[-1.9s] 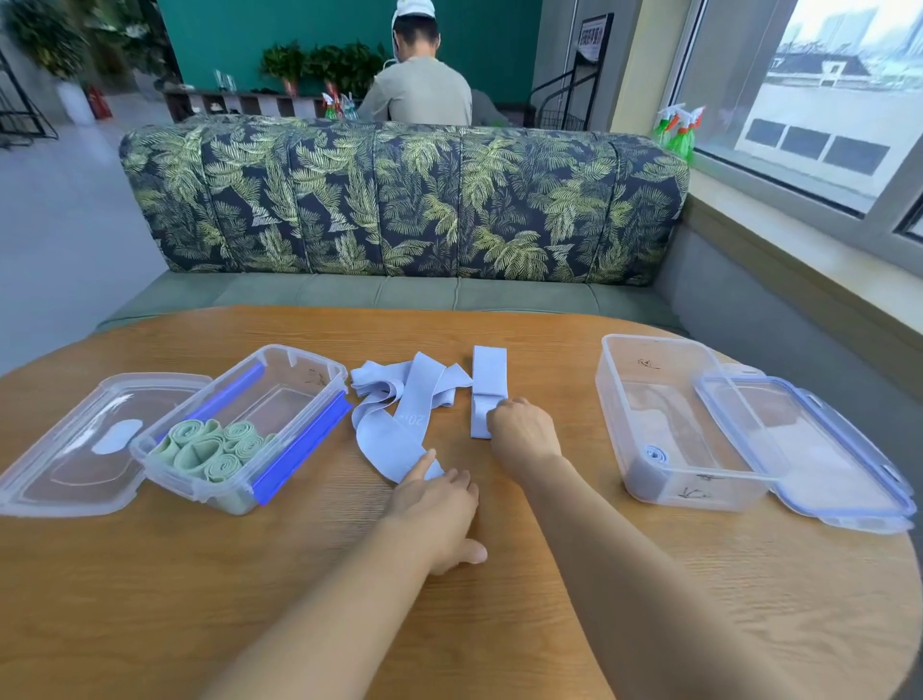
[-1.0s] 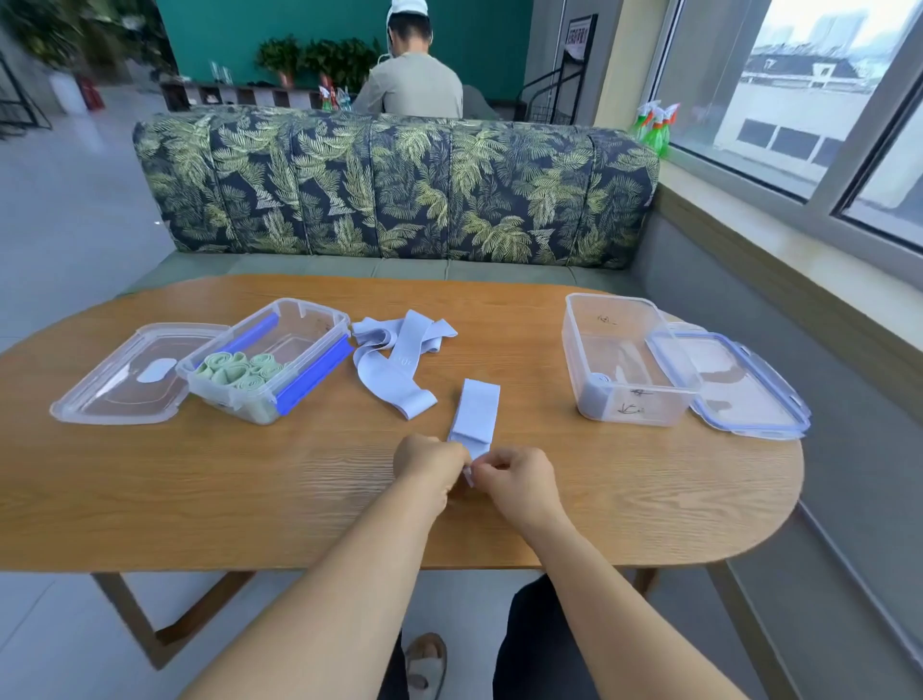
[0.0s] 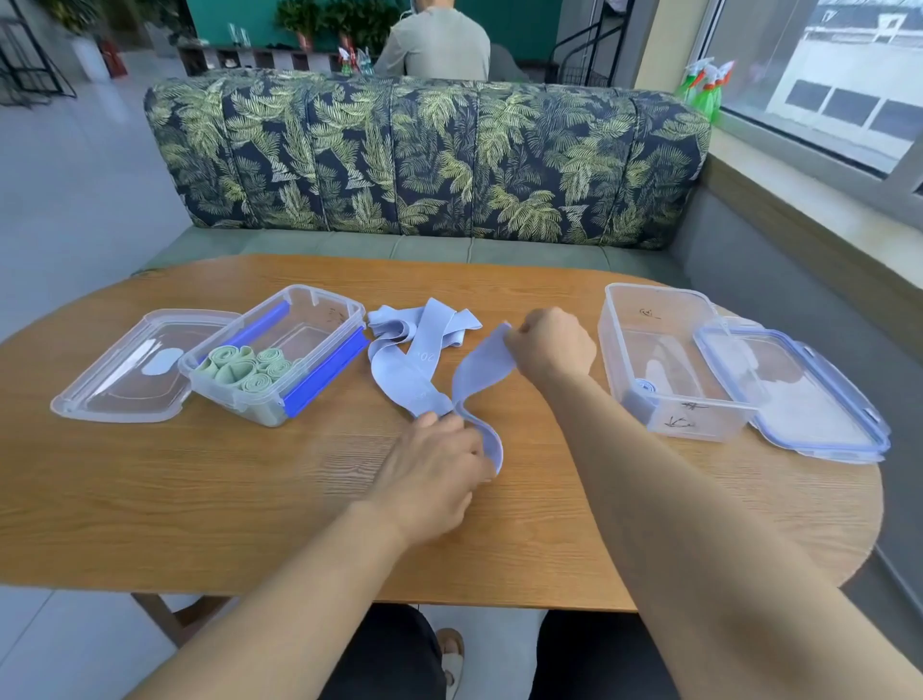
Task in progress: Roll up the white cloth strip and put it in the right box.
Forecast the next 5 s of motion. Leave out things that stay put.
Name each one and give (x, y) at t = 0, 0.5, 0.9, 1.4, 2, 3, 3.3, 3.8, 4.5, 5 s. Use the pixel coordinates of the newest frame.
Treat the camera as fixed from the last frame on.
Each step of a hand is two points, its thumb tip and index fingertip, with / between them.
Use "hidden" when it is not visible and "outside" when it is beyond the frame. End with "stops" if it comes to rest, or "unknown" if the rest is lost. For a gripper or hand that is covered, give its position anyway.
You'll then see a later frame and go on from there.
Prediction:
white cloth strip: (469, 390) (512, 400) (511, 420) (523, 432) (527, 432) (525, 432) (526, 433) (527, 427) stops
left hand: (445, 502)/(477, 494) (511, 469)/(542, 453) (472, 474)/(481, 462) (499, 503)/(507, 491) (494, 503)/(522, 498) (524, 429)/(531, 414) (524, 431)/(531, 412) (528, 424)/(538, 401) (509, 424)/(527, 408) (500, 467)/(509, 466)
right hand: (516, 329)/(525, 349) (535, 303)/(533, 276) (550, 403)/(535, 389) (545, 505)/(556, 488) (533, 519)/(523, 498) (544, 401)/(533, 409) (538, 367)/(519, 358) (531, 364)/(516, 343) (531, 359)/(521, 340) (557, 449)/(542, 442)

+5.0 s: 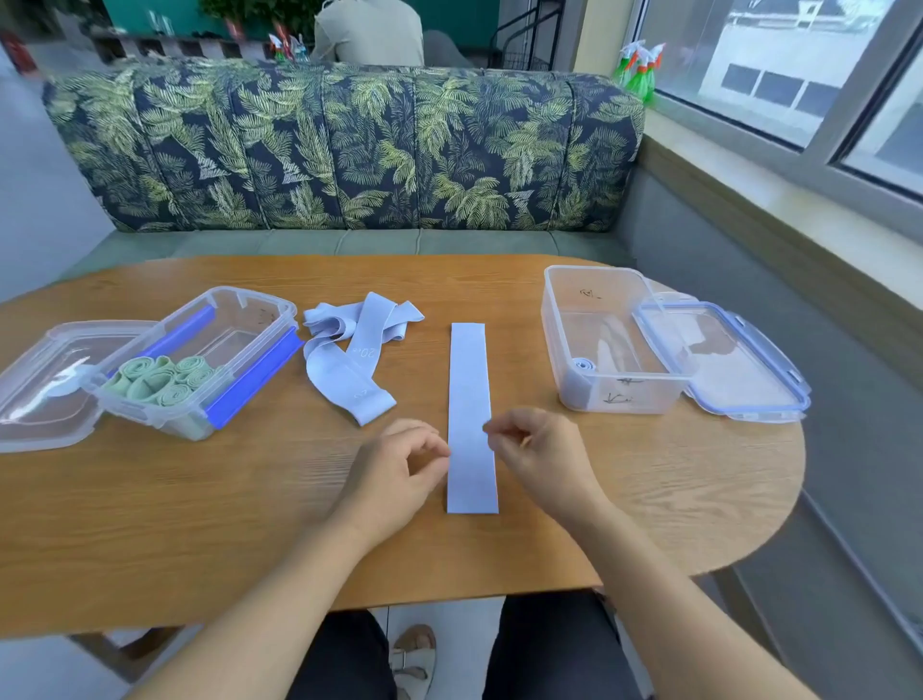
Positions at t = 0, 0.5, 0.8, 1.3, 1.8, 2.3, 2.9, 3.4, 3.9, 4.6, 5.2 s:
white cloth strip: (470, 414) (474, 420) (475, 420) (482, 421) stops
left hand: (442, 460)/(449, 459) (463, 504)/(473, 501) (475, 505)/(472, 495) (483, 500)/(476, 511) (483, 497)/(472, 509) (483, 502)/(486, 510) (490, 495)/(492, 494) (494, 493)/(497, 502) (493, 487)/(489, 501) (486, 516)/(484, 522) (489, 511)/(483, 517)
right hand: (497, 436)/(481, 430) (488, 510)/(482, 498) (492, 491)/(489, 489) (501, 491)/(505, 499) (501, 495)/(523, 508) (502, 503)/(542, 494) (510, 508)/(500, 500) (509, 494)/(504, 500) (519, 505)/(532, 514) (520, 515)/(507, 502) (507, 507)/(501, 505)

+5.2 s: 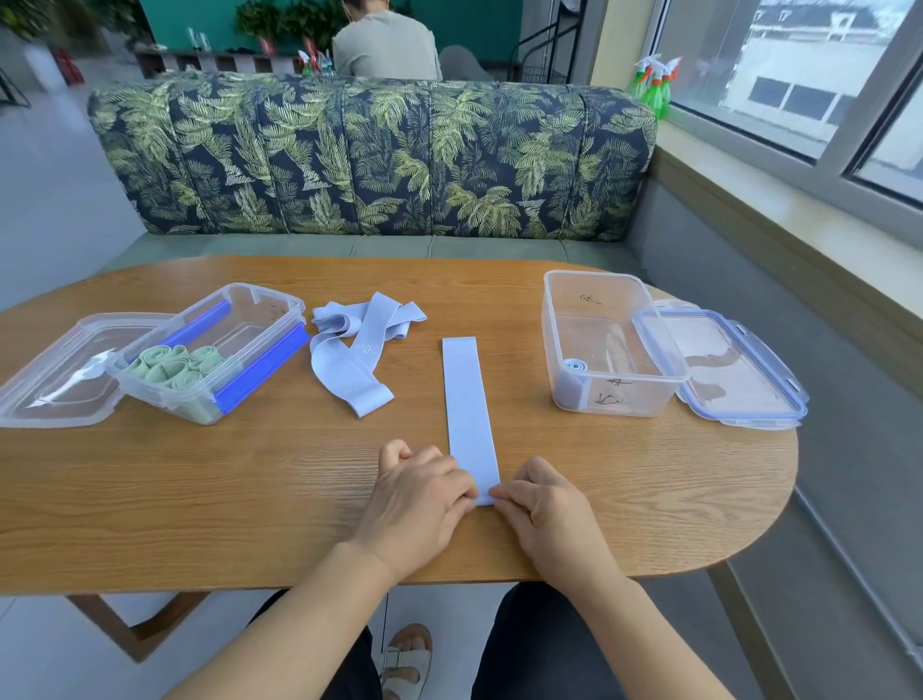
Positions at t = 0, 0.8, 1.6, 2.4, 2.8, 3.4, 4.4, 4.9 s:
white cloth strip: (469, 420) (469, 417) (470, 429) (467, 439) stops
left hand: (474, 500)/(468, 506) (470, 486)/(470, 485) (466, 486)/(466, 497) (462, 489)/(465, 501) (470, 495)/(482, 484) (454, 510)/(467, 502) (462, 512)/(454, 517) (460, 509)/(462, 488)
right hand: (491, 497)/(486, 495) (493, 481)/(486, 477) (486, 498)/(494, 498) (474, 515)/(482, 514) (470, 517)/(477, 519) (474, 520)/(478, 524) (479, 517)/(479, 501) (491, 499)/(477, 501)

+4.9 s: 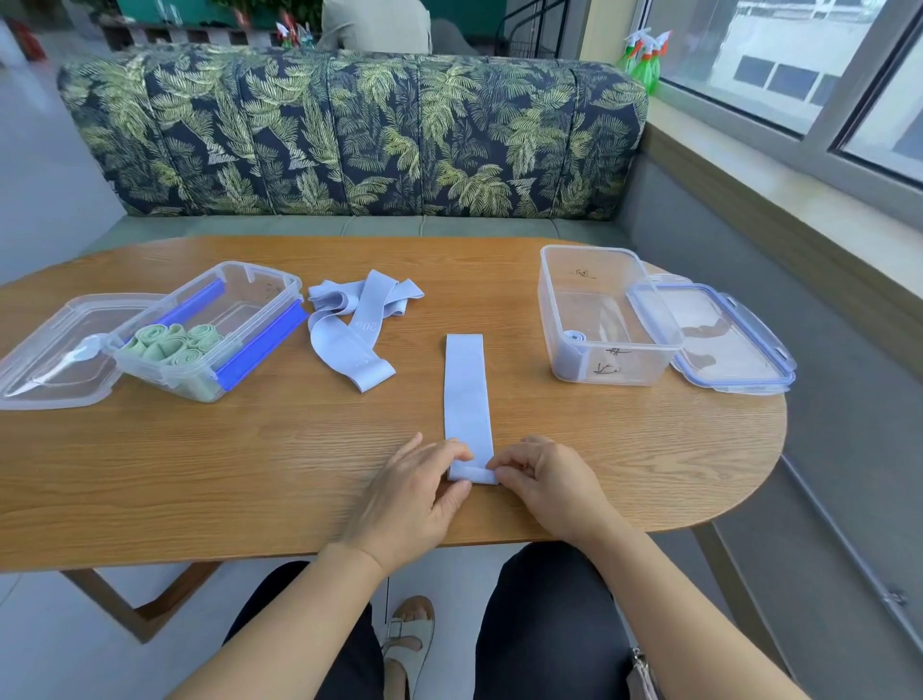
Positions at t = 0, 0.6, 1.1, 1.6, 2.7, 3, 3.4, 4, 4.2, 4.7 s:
white cloth strip: (467, 411) (469, 406) (468, 401) (467, 399) (463, 444) (461, 444) (460, 440) (459, 433) stops
left hand: (467, 476)/(468, 456) (466, 467)/(465, 457) (460, 453)/(469, 452) (454, 448)/(466, 427) (447, 496)/(460, 485) (446, 491)/(466, 482) (446, 482)/(461, 465) (443, 469)/(452, 453) (442, 459)/(449, 445) (436, 461)/(439, 448)
right hand: (496, 466)/(483, 468) (490, 466)/(486, 461) (495, 459)/(495, 450) (492, 446)/(488, 444) (490, 492)/(487, 488) (483, 491)/(487, 495) (488, 483)/(487, 486) (490, 463)/(488, 481) (491, 465)/(489, 471) (491, 462)/(491, 470)

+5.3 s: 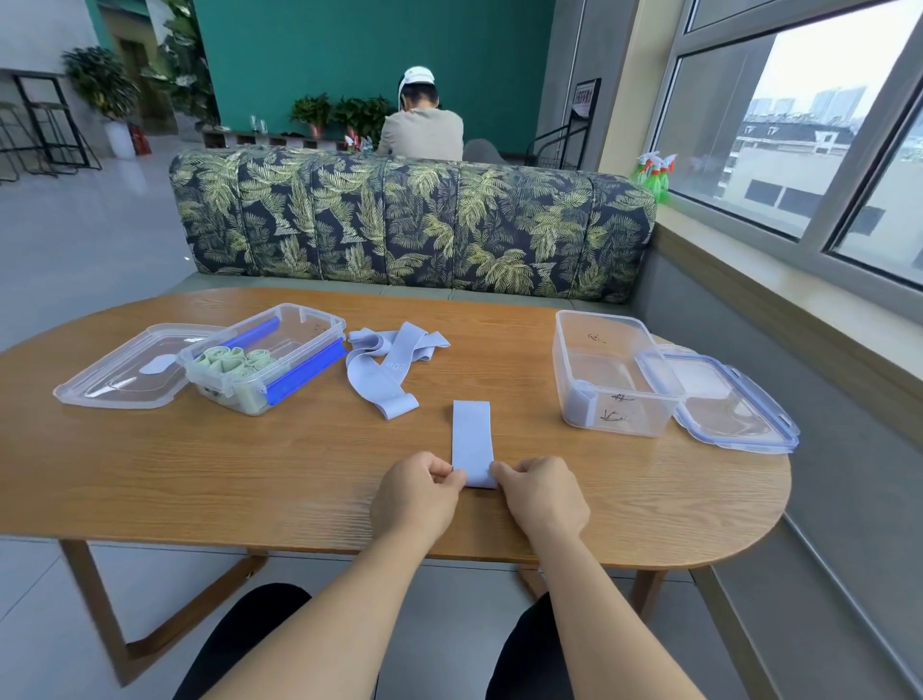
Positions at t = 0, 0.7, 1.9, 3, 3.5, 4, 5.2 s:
white cloth strip: (473, 446) (477, 474) (480, 470) (479, 461) (478, 458) (477, 459) (471, 462)
left hand: (457, 463)/(451, 473) (456, 500)/(451, 517) (455, 482)/(464, 471) (453, 478)/(454, 465) (466, 475)/(459, 455) (465, 475)/(456, 457) (460, 467)/(454, 455)
right hand: (500, 461)/(504, 488) (500, 503)/(505, 527) (502, 492)/(495, 486) (510, 474)/(499, 466) (506, 468)/(506, 489) (501, 469)/(504, 485) (492, 465)/(496, 483)

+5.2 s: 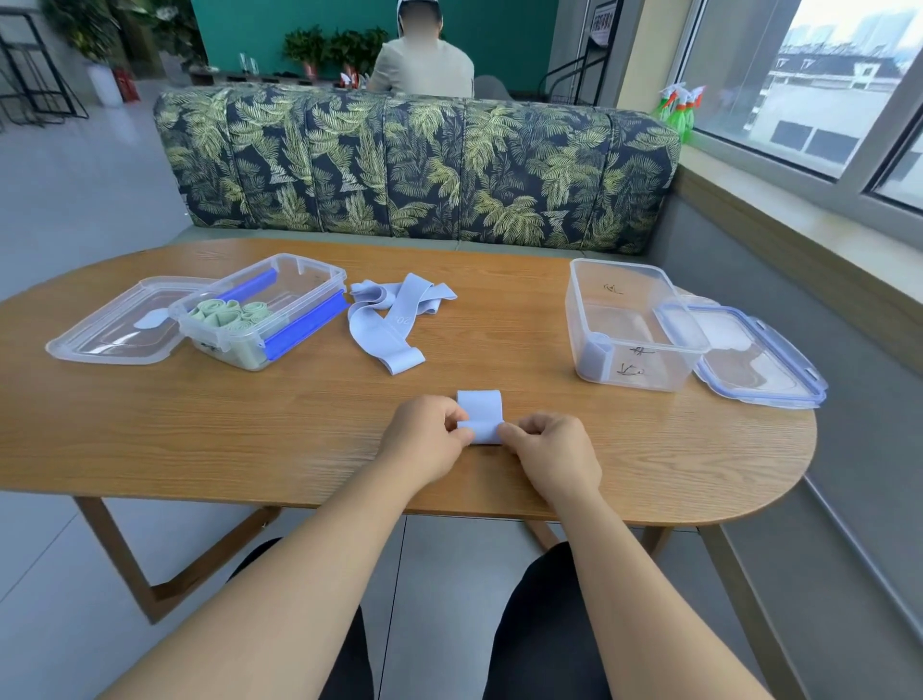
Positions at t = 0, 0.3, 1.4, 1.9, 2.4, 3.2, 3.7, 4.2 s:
white cloth strip: (480, 419) (479, 421) (481, 442) (481, 438) (479, 435) (481, 430) (495, 401) (524, 360)
left hand: (469, 423)/(462, 411) (456, 434)/(455, 423) (467, 437)/(473, 427) (467, 434)/(475, 419) (467, 431)/(477, 413) (485, 432)/(480, 420) (521, 402)/(501, 395) (546, 367)/(542, 351)
right hand: (503, 421)/(507, 439) (501, 423)/(507, 444) (499, 448)/(502, 447) (502, 434)/(505, 424) (498, 429)/(498, 425) (491, 426)/(495, 429) (510, 396)/(507, 378) (541, 350)/(538, 346)

